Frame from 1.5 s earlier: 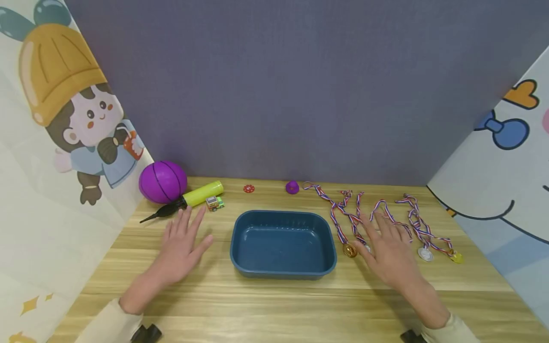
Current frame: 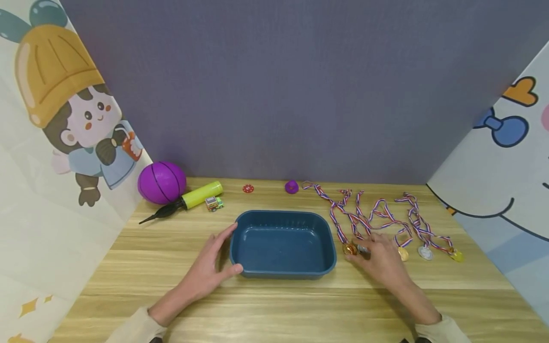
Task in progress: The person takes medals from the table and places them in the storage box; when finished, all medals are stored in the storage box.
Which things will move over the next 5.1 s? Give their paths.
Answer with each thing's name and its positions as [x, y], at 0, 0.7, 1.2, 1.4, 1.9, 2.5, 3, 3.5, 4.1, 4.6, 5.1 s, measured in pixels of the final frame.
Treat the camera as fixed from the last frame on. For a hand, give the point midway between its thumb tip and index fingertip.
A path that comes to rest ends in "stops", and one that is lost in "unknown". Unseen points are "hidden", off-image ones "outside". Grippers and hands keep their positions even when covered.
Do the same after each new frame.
bronze-gold medal with striped ribbon: [350, 249] [350, 248] [356, 234] [357, 228] [357, 217] [360, 210] [364, 212] [353, 217] [351, 207] [343, 200] [344, 185]
right hand: [352, 252] [354, 252] [359, 237] [360, 230] [361, 219] [363, 213] [367, 214] [355, 218] [354, 209] [345, 202] [348, 185]

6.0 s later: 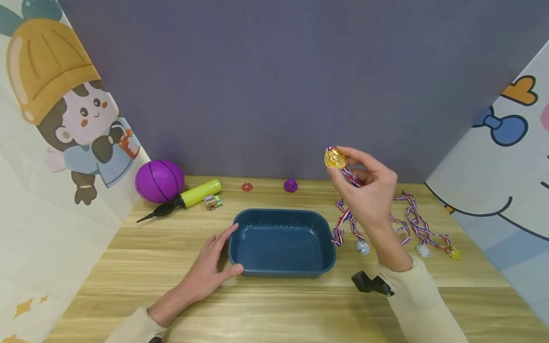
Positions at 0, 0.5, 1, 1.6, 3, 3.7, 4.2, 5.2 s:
bronze-gold medal with striped ribbon: [335, 160] [322, 161] [282, 199] [276, 219] [255, 248] [248, 253] stops
right hand: [338, 160] [324, 161] [282, 201] [275, 222] [255, 251] [250, 255] [257, 251] [294, 236]

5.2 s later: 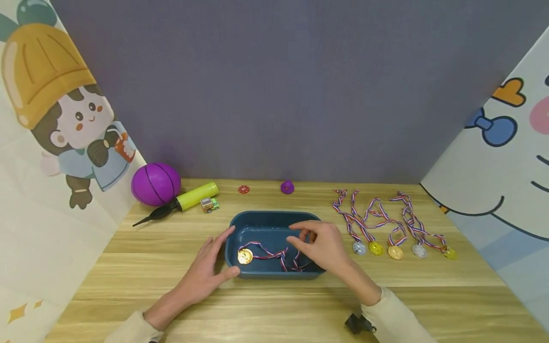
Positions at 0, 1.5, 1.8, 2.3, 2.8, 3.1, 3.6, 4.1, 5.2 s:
silver medal with striped ribbon: [359, 248] [359, 248] [359, 248] [358, 247] [358, 246] [357, 246] [361, 233] [363, 219] [369, 193]
right hand: [291, 237] [355, 241] [360, 242] [362, 249] [362, 251] [362, 249] [366, 237] [368, 224] [373, 195]

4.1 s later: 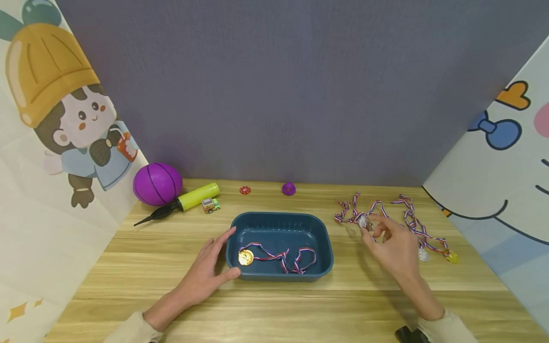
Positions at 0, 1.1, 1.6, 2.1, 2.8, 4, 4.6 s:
silver medal with striped ribbon: [365, 221] [371, 195] [375, 189] [379, 180] [361, 186] [290, 228] [269, 247]
right hand: [369, 226] [375, 197] [380, 192] [385, 184] [364, 189] [292, 233] [269, 251]

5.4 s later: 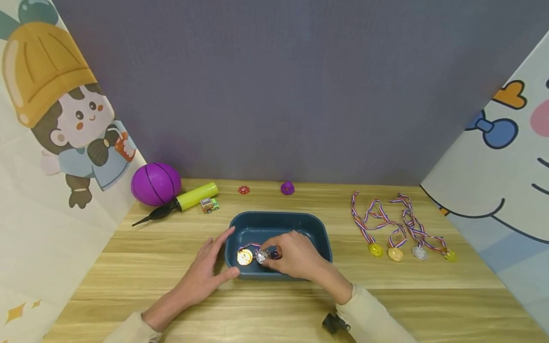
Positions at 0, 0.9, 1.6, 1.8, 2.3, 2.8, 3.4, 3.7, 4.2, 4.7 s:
right hand: [262, 260] [267, 253] [300, 239] [309, 238] [333, 237] [355, 238] [374, 241] [379, 242] [381, 247] [377, 254]

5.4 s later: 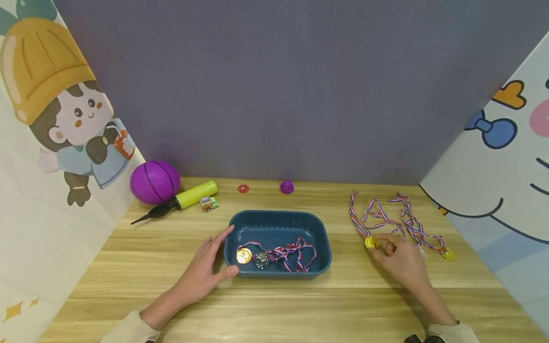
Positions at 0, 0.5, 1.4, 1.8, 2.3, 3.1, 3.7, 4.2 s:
yellow-gold medal with striped ribbon: [371, 243] [372, 235] [361, 218] [359, 211] [367, 199] [372, 188] [353, 196] [316, 216]
right hand: [375, 246] [376, 240] [364, 221] [363, 213] [371, 203] [379, 191] [359, 200] [318, 221]

